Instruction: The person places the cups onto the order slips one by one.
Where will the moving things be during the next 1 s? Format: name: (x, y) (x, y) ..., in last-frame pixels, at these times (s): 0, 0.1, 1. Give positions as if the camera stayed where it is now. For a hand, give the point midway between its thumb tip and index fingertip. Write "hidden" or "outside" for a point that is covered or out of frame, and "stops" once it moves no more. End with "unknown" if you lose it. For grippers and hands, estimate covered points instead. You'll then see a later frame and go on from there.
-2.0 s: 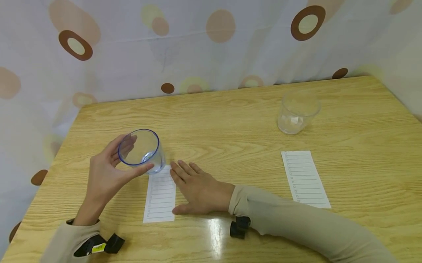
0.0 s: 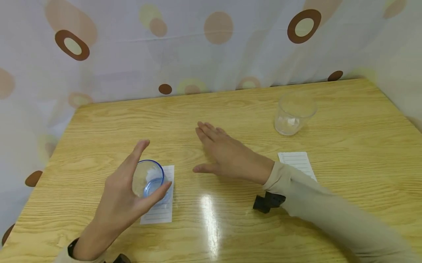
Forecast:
left hand: (167, 160) (174, 156) (232, 158)
right hand: (201, 148) (207, 140) (269, 105)

